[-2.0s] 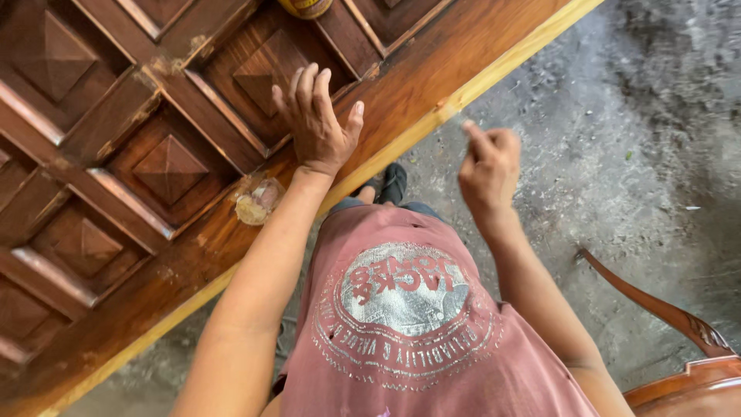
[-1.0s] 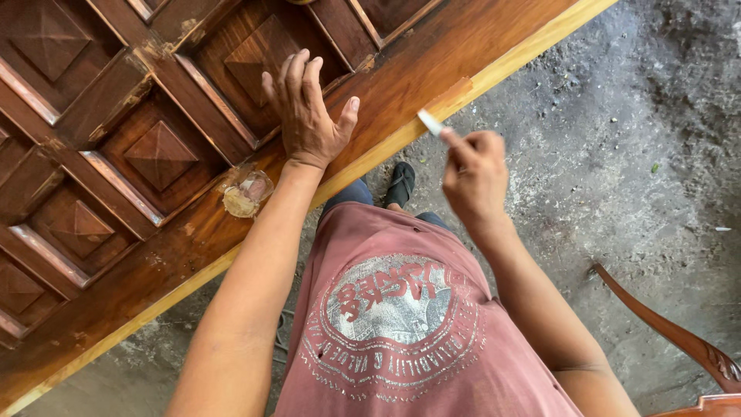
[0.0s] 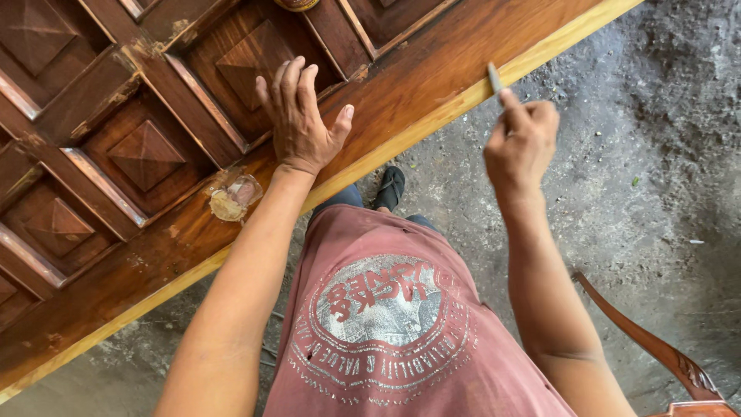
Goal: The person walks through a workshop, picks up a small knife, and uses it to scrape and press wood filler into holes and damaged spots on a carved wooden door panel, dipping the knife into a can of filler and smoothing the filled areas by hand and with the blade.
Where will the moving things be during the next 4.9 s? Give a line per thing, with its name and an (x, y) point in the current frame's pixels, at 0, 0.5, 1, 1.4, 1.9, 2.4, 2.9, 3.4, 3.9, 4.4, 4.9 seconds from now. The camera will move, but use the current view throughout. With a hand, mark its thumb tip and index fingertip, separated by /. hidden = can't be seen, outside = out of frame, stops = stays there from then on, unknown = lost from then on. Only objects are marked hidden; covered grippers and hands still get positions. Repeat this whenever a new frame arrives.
small metal knife: (498, 87) (439, 121) (519, 84) (490, 87) (517, 83) (510, 83) (528, 68) (634, 8) (549, 56) (464, 104) (410, 145)
left hand: (351, 105)/(312, 66) (352, 106)/(313, 66) (351, 106)/(313, 66) (350, 107)/(312, 65) (353, 108)/(315, 66) (352, 109)/(315, 65) (352, 107)/(315, 65) (352, 107)/(315, 63) (355, 107)/(317, 65) (352, 104)/(314, 66) (275, 164)/(233, 130)
right hand: (500, 120)/(498, 101) (476, 128)/(462, 107) (509, 123)/(500, 103) (502, 112)/(492, 97) (530, 98)/(517, 85) (541, 96)/(530, 80) (573, 71)/(557, 55) (636, 40)/(619, 23) (568, 82)/(548, 58) (484, 135)/(466, 109) (439, 157)/(418, 147)

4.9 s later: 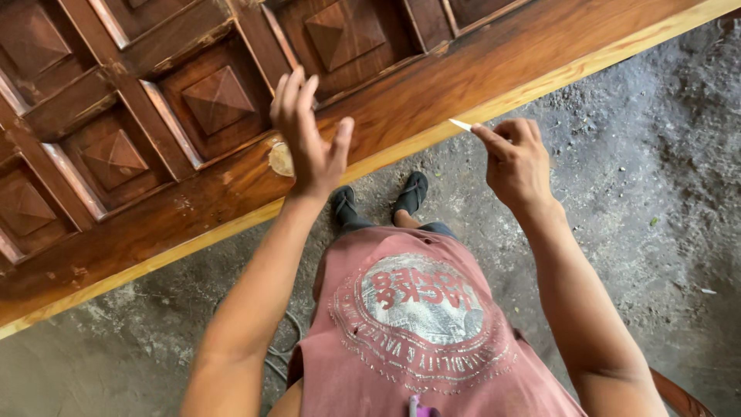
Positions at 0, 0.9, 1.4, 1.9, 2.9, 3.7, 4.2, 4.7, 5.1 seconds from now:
small metal knife: (467, 127) (434, 152) (425, 153) (428, 159) (361, 173) (380, 156) (316, 196) (358, 173) (346, 175)
left hand: (345, 120)/(313, 82) (269, 194)/(244, 169) (244, 204)/(220, 182) (237, 212)/(211, 191) (247, 216)/(239, 218) (233, 228)/(226, 223) (233, 233)/(226, 227) (231, 227)/(226, 225) (241, 219)/(230, 227)
right hand: (492, 142)/(475, 129) (448, 166)/(440, 150) (433, 166)/(419, 147) (422, 175)/(411, 155) (374, 189)/(364, 173) (397, 165)/(376, 156) (337, 211)/(326, 196) (356, 199)/(349, 183) (358, 199)/(341, 175)

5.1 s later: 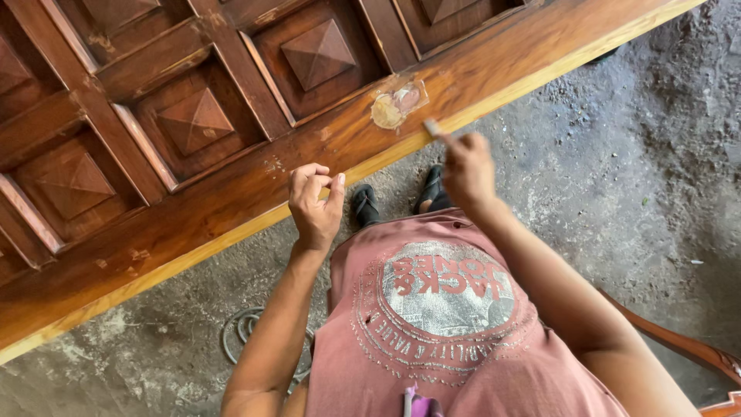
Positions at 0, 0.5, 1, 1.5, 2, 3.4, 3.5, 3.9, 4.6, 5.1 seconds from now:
small metal knife: (437, 132) (482, 123) outside outside outside (343, 188) (336, 192) (329, 202) (391, 178) (338, 207)
left hand: (340, 175)/(330, 184) (398, 117)/(387, 95) (421, 111)/(408, 95) (365, 200)/(349, 194) (297, 204)/(278, 195) (250, 170)/(210, 148) stops
right hand: (447, 156)/(431, 132) (494, 137)/(481, 120) outside outside outside (350, 211)/(341, 194) (351, 214)/(340, 196) (351, 212)/(341, 200) (390, 197)/(386, 179) (359, 214)/(347, 201)

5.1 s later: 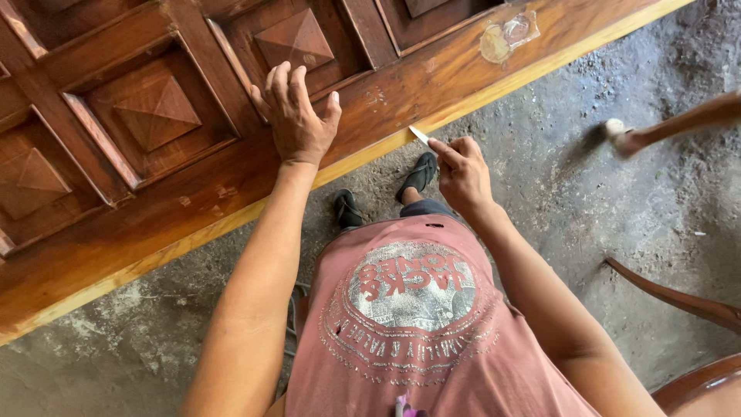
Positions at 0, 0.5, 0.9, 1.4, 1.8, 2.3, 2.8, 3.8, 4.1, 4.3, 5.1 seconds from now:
small metal knife: (424, 139) (423, 140) (452, 112) (430, 106) (388, 98) (384, 110) (363, 110) (363, 117) (365, 109) (380, 83) (373, 101)
left hand: (337, 89)/(302, 60) (338, 87)/(302, 58) (336, 87)/(301, 58) (333, 82)/(296, 58) (335, 79)/(298, 58) (336, 76)/(298, 55) stops
right hand: (447, 146)/(436, 132) (447, 146)/(435, 133) (465, 138)/(449, 114) (443, 118)/(435, 104) (396, 113)/(388, 99) (396, 122)/(388, 110) (385, 117)/(370, 102) (386, 114)/(371, 104) (390, 105)/(375, 96) (396, 97)/(378, 85) (396, 96)/(376, 92)

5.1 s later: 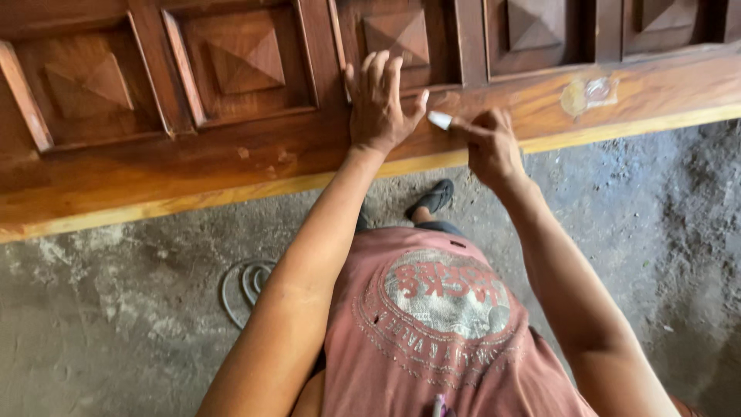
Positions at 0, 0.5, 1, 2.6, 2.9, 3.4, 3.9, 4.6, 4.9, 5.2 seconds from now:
small metal knife: (446, 122) (477, 120) (476, 146) hidden outside (546, 187) (540, 178) (549, 172) (541, 177) (534, 186)
left hand: (426, 88)/(397, 54) (428, 90)/(400, 57) (421, 88)/(399, 46) (409, 187)/(407, 173) (386, 176)/(381, 176) (345, 176)/(342, 171) (392, 172)/(378, 174) (401, 144)/(400, 124) (418, 99)/(424, 69) (414, 89)/(415, 58)
right hand: (469, 124)/(453, 115) (489, 139)/(478, 127) (493, 172)/(485, 157) unknown

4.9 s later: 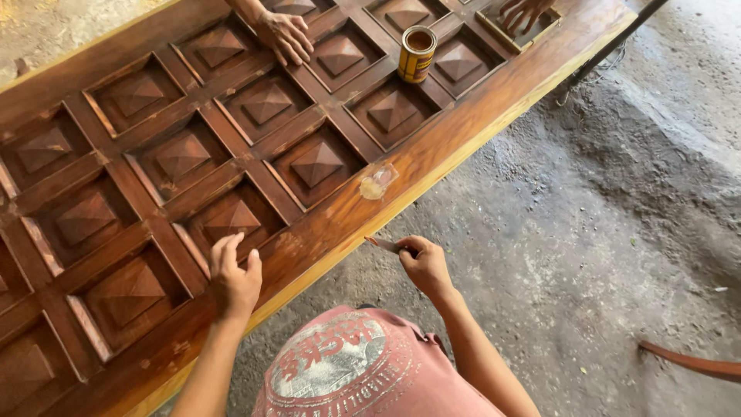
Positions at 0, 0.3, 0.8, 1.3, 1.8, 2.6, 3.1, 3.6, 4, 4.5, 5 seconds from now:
small metal knife: (390, 247) (389, 256) (373, 269) (372, 264) (364, 251) (344, 248) (339, 247) (345, 242) (334, 265) (351, 242) (368, 229)
left hand: (254, 252)/(241, 234) (256, 246)/(239, 230) (259, 246)/(240, 231) (262, 245)/(242, 231) (265, 248)/(242, 233) stops
right hand: (405, 251)/(400, 244) (402, 264)/(398, 255) (388, 277)/(385, 269) (386, 271)/(384, 262) (372, 257)/(369, 252) (361, 257)/(350, 248) (352, 258)/(345, 248) (350, 255)/(341, 248) (352, 262)/(347, 257) (361, 253)/(352, 242) (373, 239)/(367, 231)

